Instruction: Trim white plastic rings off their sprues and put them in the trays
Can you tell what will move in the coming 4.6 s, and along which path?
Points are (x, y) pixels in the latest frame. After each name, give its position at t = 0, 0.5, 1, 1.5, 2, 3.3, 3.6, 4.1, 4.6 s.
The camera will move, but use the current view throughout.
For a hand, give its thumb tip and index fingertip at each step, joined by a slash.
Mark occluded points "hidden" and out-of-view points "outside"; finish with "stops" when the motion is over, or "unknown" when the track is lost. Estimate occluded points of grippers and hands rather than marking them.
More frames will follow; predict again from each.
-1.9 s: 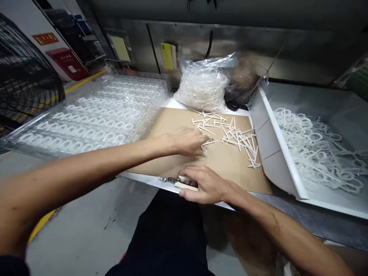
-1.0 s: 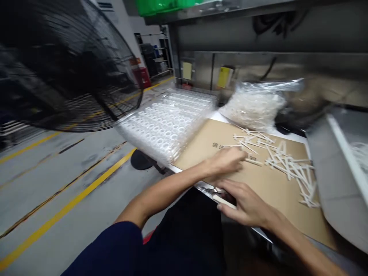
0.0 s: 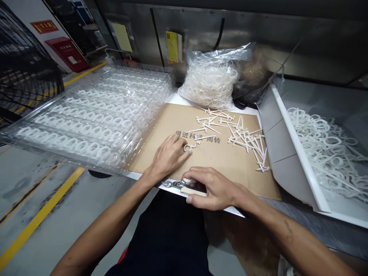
cream-handled cutting pliers: (185, 188) (195, 159) (196, 159) (197, 160) (196, 159) stops
white plastic ring: (187, 148) (176, 141) (178, 144) stops
white plastic sprue: (199, 140) (192, 137) (193, 139) (196, 141) (197, 142) (212, 156) (206, 143) stops
left hand: (188, 151)/(187, 146) (179, 144)/(178, 137) (181, 148)/(179, 139) (182, 148)/(180, 139) stops
right hand: (188, 200)/(186, 189) (196, 165)/(190, 162) (196, 165)/(190, 163) (197, 163)/(196, 170) (197, 163)/(196, 170) (197, 160)/(192, 166) stops

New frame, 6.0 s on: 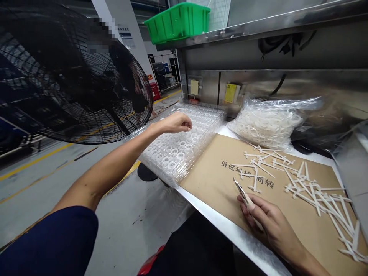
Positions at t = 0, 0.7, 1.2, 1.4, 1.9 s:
left hand: (188, 130)/(190, 130) (186, 122)/(186, 125) (188, 127)/(189, 129) (188, 126)/(189, 128) (180, 175)/(188, 167)

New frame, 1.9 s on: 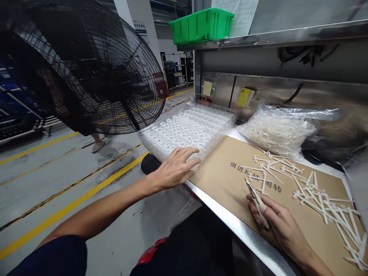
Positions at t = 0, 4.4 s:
left hand: (192, 170)/(200, 164) (325, 182)/(326, 166)
right hand: (257, 201)/(247, 199) (261, 199)/(263, 200)

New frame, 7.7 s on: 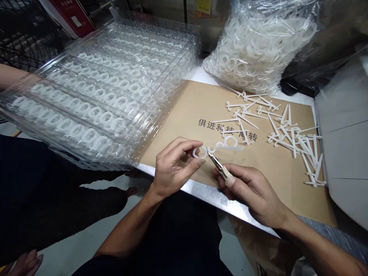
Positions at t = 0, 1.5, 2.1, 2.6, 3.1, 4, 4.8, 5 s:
cream-handled cutting pliers: (223, 170) (221, 168) (220, 168) (220, 172) (221, 175) (210, 205) (226, 171) (226, 166)
white plastic ring: (200, 152) (195, 152) (174, 139) (134, 66) hidden hidden hidden hidden
white plastic sprue: (219, 146) (254, 144) (254, 144) (254, 144) (254, 144) (254, 144) (211, 137) (213, 138)
white plastic ring: (231, 141) (255, 157) (255, 157) (255, 157) (255, 157) (241, 143) (198, 144) (198, 146)
left hand: (204, 160)/(203, 145) (202, 163)/(195, 145) (180, 148)/(179, 127) (136, 67)/(140, 64) (144, 60)/(148, 58) (246, 148)/(244, 138) (205, 148)/(201, 138) (205, 152)/(199, 139)
right hand: (223, 174)/(219, 185) (223, 173)/(219, 186) (222, 176)/(217, 184) (223, 178)/(215, 181) (222, 180)/(217, 186) (217, 218)/(208, 202) (227, 181)/(217, 175) (227, 176)/(221, 177)

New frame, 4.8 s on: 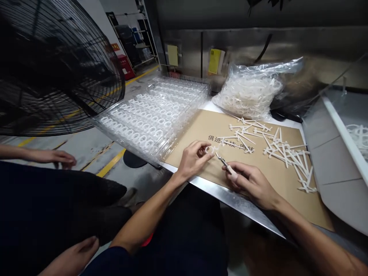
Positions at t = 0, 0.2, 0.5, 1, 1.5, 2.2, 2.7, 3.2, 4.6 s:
white plastic sprue: (218, 146) (219, 146) (220, 148) (222, 150) (223, 150) (224, 150) (224, 150) (224, 150) (220, 152)
left hand: (213, 153)/(211, 146) (213, 154)/(210, 146) (215, 156)/(212, 146) (217, 158)/(215, 147) (217, 158)/(215, 147) (219, 159)/(216, 147) (218, 160)/(216, 148) (219, 159)/(216, 148) (214, 157)/(211, 142)
right hand: (228, 172)/(222, 172) (229, 170)/(225, 174) stops

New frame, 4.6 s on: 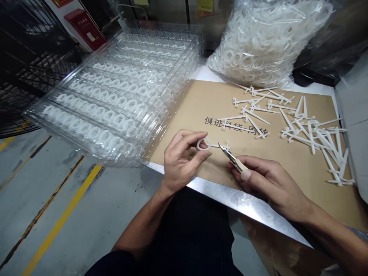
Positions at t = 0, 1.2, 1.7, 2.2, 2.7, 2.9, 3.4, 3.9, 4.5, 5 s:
cream-handled cutting pliers: (237, 163) (237, 163) (238, 163) (240, 163) (239, 165) (238, 166) (237, 167) (257, 144) (249, 158) (265, 149)
white plastic sprue: (222, 146) (219, 146) (218, 147) (218, 149) (214, 150) (214, 152) (221, 153) hidden hidden hidden
white plastic ring: (203, 144) (201, 143) (202, 144) (200, 141) (99, 97) (140, 65) hidden hidden hidden hidden
left hand: (213, 155)/(208, 133) (212, 155)/(205, 133) (210, 154)/(206, 135) (206, 149)/(204, 132) (101, 107)/(111, 78) (143, 70)/(152, 67) (160, 42)/(170, 43) (281, 48)/(279, 45) unknown
right hand: (236, 168)/(231, 177) (238, 170)/(233, 176) (240, 169)/(232, 172) (243, 168)/(237, 175) (239, 171)/(234, 176) (239, 170)/(236, 178) (240, 178)/(231, 179) (263, 141)/(239, 145) (254, 128)/(243, 145) (275, 128)/(259, 140)

